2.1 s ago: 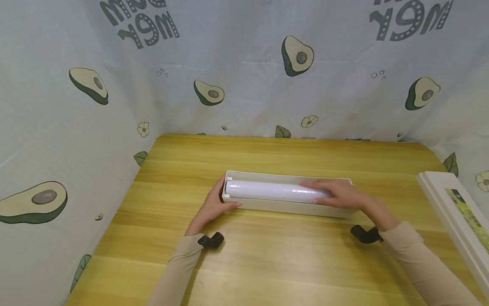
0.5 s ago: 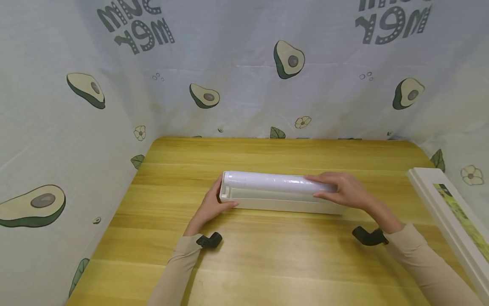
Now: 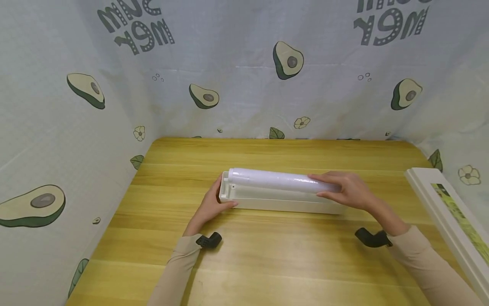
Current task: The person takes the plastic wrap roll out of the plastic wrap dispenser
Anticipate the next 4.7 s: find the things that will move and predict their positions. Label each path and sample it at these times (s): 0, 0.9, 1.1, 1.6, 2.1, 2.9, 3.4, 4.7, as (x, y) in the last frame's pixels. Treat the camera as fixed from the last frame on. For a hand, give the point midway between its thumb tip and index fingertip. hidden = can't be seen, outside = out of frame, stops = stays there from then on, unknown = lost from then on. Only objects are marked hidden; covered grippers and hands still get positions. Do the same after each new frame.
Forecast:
plastic wrap roll: (285, 181) (297, 182) (301, 182) (306, 182) (313, 182) (324, 182) (330, 183) (344, 184)
right hand: (324, 187) (338, 190) (341, 191) (347, 192) (355, 194) (367, 196) (373, 199) (387, 204)

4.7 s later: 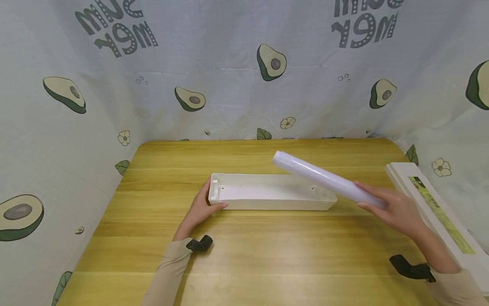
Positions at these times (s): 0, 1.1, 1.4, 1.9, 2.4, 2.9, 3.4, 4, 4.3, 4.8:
plastic wrap roll: (329, 180) (344, 182) (349, 183) (356, 184) (360, 185) (365, 188) (372, 190) (381, 192) (383, 194) (388, 195)
right hand: (369, 197) (383, 201) (388, 203) (397, 201) (400, 205) (406, 207) (412, 211) (421, 216) (423, 217) (428, 217)

